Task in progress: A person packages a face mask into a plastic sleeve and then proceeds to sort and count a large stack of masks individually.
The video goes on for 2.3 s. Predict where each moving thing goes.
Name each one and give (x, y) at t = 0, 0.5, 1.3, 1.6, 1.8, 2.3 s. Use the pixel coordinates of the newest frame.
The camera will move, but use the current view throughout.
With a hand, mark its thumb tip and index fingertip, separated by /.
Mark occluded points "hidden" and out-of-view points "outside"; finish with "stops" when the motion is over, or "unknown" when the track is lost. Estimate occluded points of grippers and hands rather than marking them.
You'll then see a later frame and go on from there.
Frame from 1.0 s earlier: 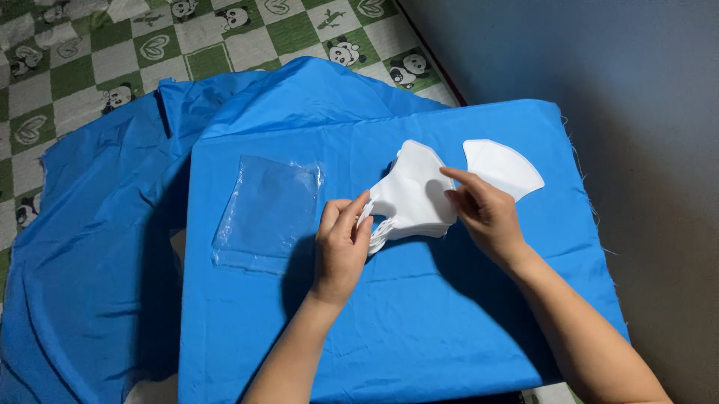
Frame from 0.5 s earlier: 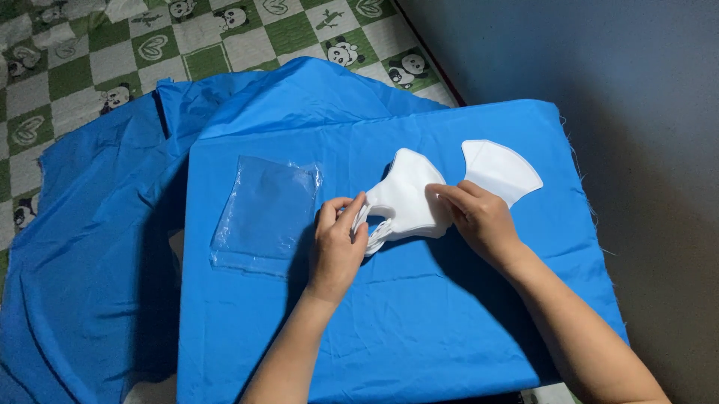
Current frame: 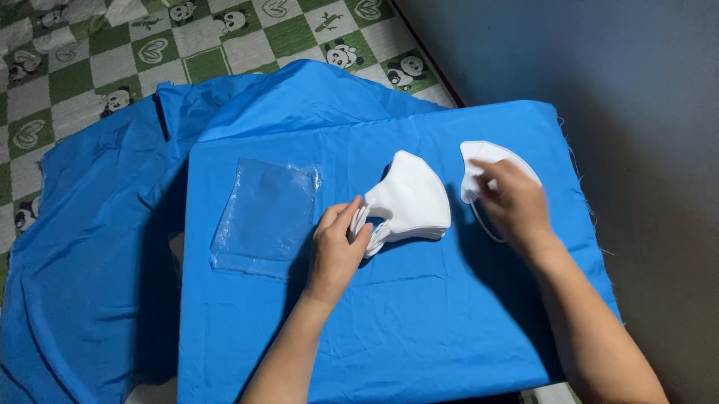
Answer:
white folded face mask: (497, 171) (495, 174) (441, 206) (430, 192) (427, 183) (416, 190)
left hand: (365, 225)/(358, 195) (370, 222)/(353, 191) (399, 251)/(382, 194) (366, 219)/(374, 203) (363, 217)/(364, 193) (362, 219)/(359, 195)
right hand: (476, 183)/(470, 164) (515, 181)/(526, 142) (494, 213)/(487, 201) (469, 196)/(468, 176) (466, 191)/(469, 158) (450, 195)/(449, 168)

